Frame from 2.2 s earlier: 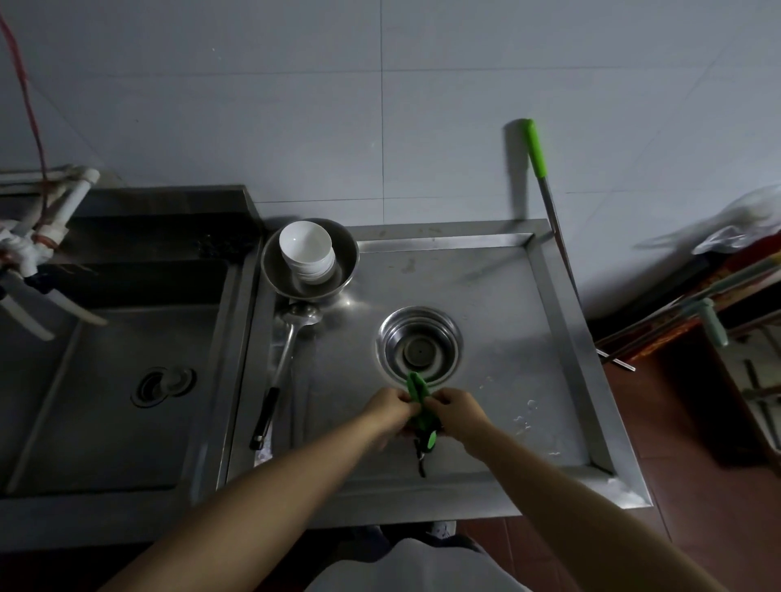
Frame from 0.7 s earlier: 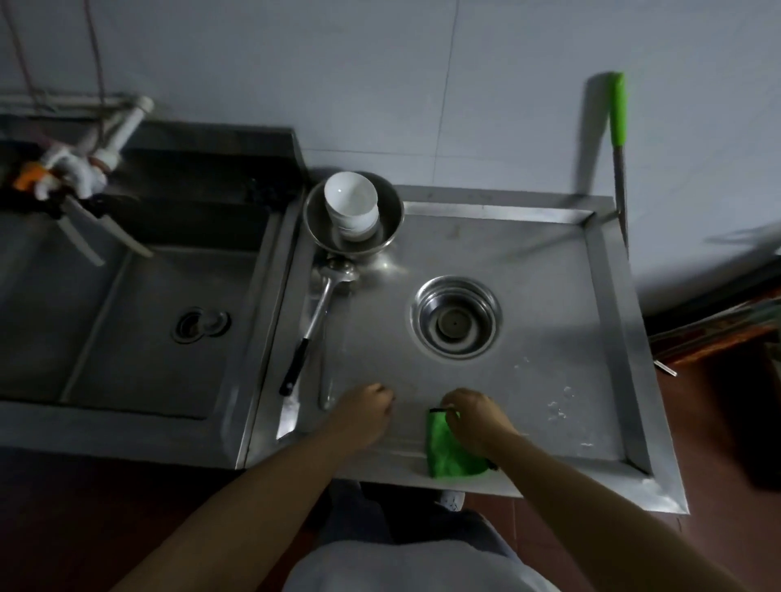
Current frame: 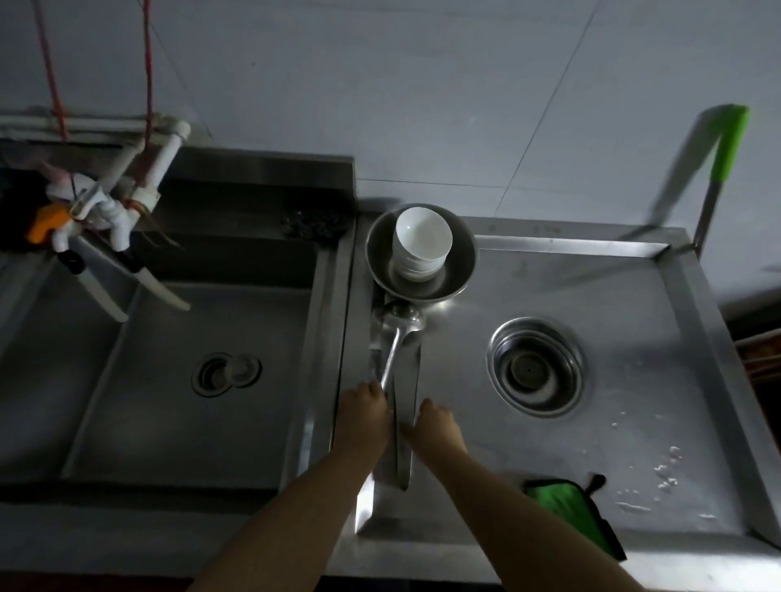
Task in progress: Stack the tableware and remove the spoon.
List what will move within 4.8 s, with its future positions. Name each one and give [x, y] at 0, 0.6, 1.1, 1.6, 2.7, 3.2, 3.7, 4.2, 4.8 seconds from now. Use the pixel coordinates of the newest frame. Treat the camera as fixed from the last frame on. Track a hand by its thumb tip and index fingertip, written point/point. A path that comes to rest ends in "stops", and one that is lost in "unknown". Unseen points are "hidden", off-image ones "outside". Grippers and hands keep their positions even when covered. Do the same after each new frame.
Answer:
steel ladle with black handle: [386, 376] [378, 378] [370, 400] [349, 443] hidden hidden hidden hidden hidden
steel tongs: [408, 403] [403, 402] [428, 424] [451, 436] hidden hidden hidden hidden hidden
left hand: [382, 422]/[375, 413] [373, 409]/[367, 396] [367, 427]/[360, 435] [343, 484]/[341, 494] unknown
right hand: [406, 420]/[417, 414] [398, 418]/[406, 419] [414, 428]/[435, 422] [431, 436]/[450, 421] unknown

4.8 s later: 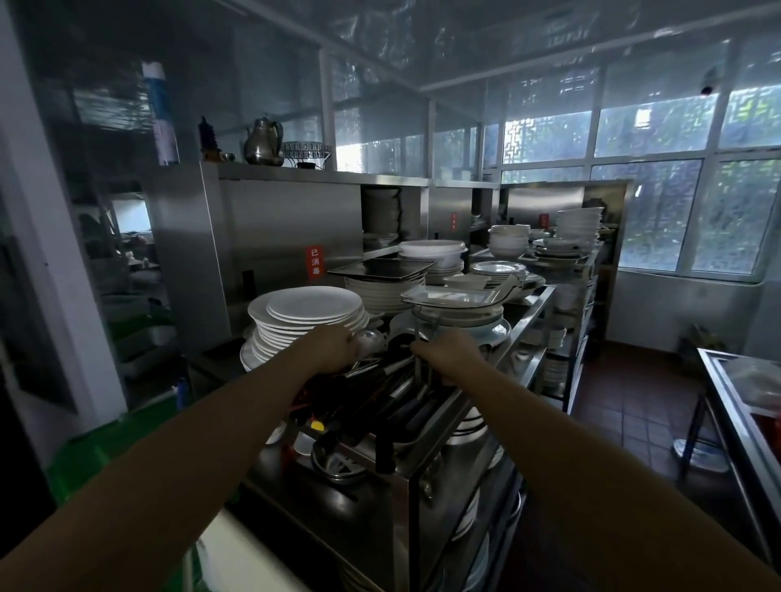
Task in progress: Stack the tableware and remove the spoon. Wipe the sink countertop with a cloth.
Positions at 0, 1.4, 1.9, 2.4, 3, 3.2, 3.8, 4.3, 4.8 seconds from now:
left hand: [363, 342]/[349, 358] [376, 334]/[371, 341] [474, 379]/[471, 380] outside unknown
right hand: [412, 344]/[427, 363] [423, 339]/[426, 362] [517, 396]/[515, 414] outside unknown

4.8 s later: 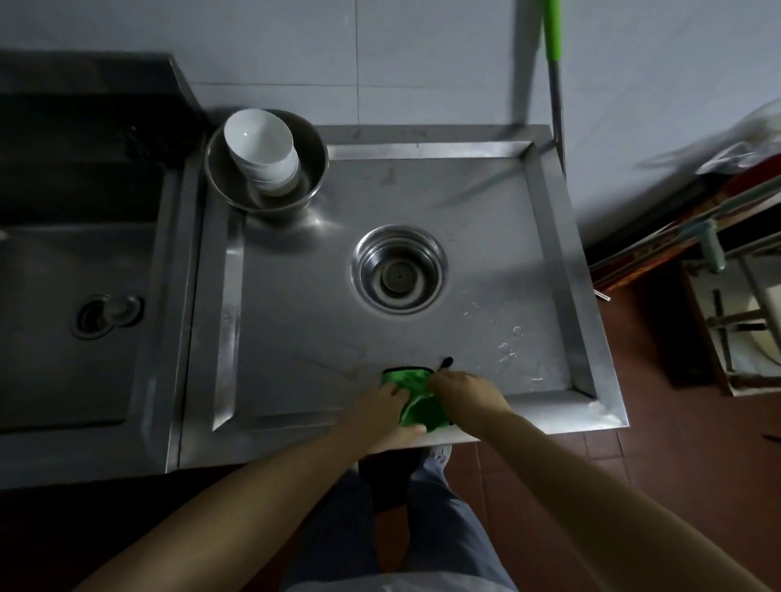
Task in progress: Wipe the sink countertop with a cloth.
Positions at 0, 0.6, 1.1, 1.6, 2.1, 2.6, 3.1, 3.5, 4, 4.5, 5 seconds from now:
green cloth with black trim: [416, 397] [489, 308] [525, 303] [514, 321] [493, 317] [504, 337] [528, 374] [473, 382] [436, 374] [550, 357] [502, 359]
left hand: [424, 422]/[409, 395] [430, 309]/[430, 314] [464, 332]/[471, 324] [462, 369]/[459, 355] [431, 388]/[432, 373] [436, 401]/[434, 387] [423, 429]/[421, 414] [380, 440]/[375, 419] [405, 445]/[391, 419] [476, 435]/[464, 409] [405, 416]/[397, 391]
right hand: [440, 391]/[434, 387] [531, 291]/[520, 286] [583, 317]/[568, 305] [491, 310]/[522, 301] [457, 306]/[490, 289] [475, 324]/[501, 302] [507, 357]/[538, 345] [450, 364]/[486, 352] [405, 371]/[425, 341] [518, 357]/[527, 325] [471, 360]/[487, 331]

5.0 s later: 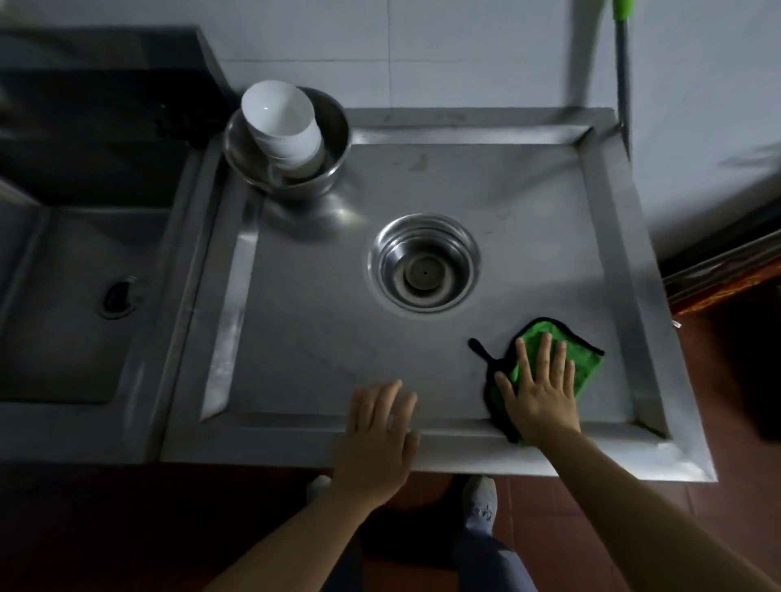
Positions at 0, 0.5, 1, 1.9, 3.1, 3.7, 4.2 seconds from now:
green cloth with black trim: [541, 372] [337, 361] [286, 359] [266, 382] [220, 370] [321, 413] [496, 420]
left hand: [414, 431]/[408, 400] [226, 403]/[219, 370] [186, 403]/[181, 367] [180, 402]/[177, 371] [170, 403]/[165, 367] [265, 434]/[263, 398] [426, 450]/[419, 410]
right hand: [501, 373]/[524, 339] [299, 372]/[323, 336] [256, 371]/[270, 334] [232, 400]/[245, 361] [187, 402]/[203, 355] [296, 457]/[306, 417] [480, 467]/[478, 428]

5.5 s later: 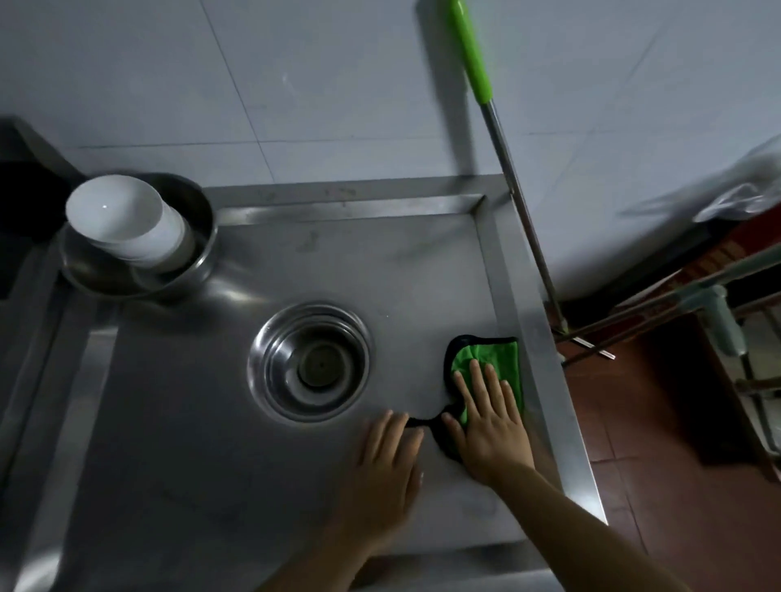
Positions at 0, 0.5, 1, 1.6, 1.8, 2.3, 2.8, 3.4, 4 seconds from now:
green cloth with black trim: [483, 388] [461, 293] [458, 235] [377, 248] [407, 252] [452, 279] [370, 273] [338, 264] [327, 258]
left hand: [416, 470]/[413, 434] [416, 446]/[414, 408] [431, 425]/[426, 389] [433, 428]/[424, 392] [435, 426]/[426, 392] [367, 409]/[356, 375] [230, 401]/[223, 375] [78, 375]/[65, 353] [73, 379]/[65, 354]
right hand: [449, 413]/[463, 373] [432, 308]/[445, 276] [428, 243]/[442, 216] [351, 262]/[358, 234] [383, 266]/[389, 239] [417, 290]/[433, 264] [336, 284]/[355, 258] [303, 276]/[323, 250] [300, 271]/[310, 244]

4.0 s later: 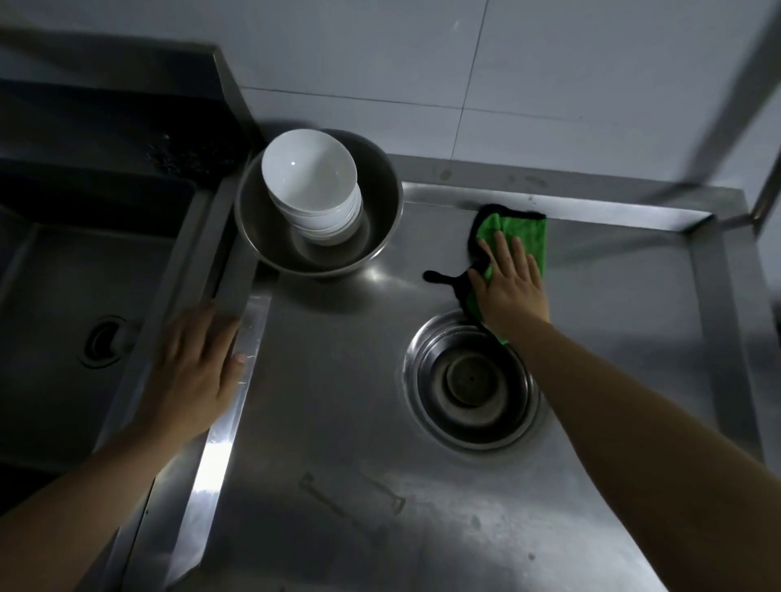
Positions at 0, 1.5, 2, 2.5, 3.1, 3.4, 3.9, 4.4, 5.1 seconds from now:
green cloth with black trim: [506, 260] [311, 345] [292, 405] [280, 319] [375, 376] [269, 403] [361, 432] [506, 475] [672, 470]
left hand: [238, 350]/[228, 319] [224, 356]/[227, 328] [207, 358]/[213, 326] [204, 351]/[213, 322] [218, 357]/[220, 328] [217, 358]/[220, 327] [289, 392]/[291, 364] [476, 462]/[478, 424] [585, 486]/[581, 448]
right hand: [473, 271]/[485, 239] [272, 374]/[289, 334] [255, 446]/[273, 398] [236, 341]/[265, 305] [342, 408]/[362, 365] [226, 436]/[252, 389] [332, 473]/[344, 425] [500, 521]/[496, 468] [648, 508]/[661, 458]

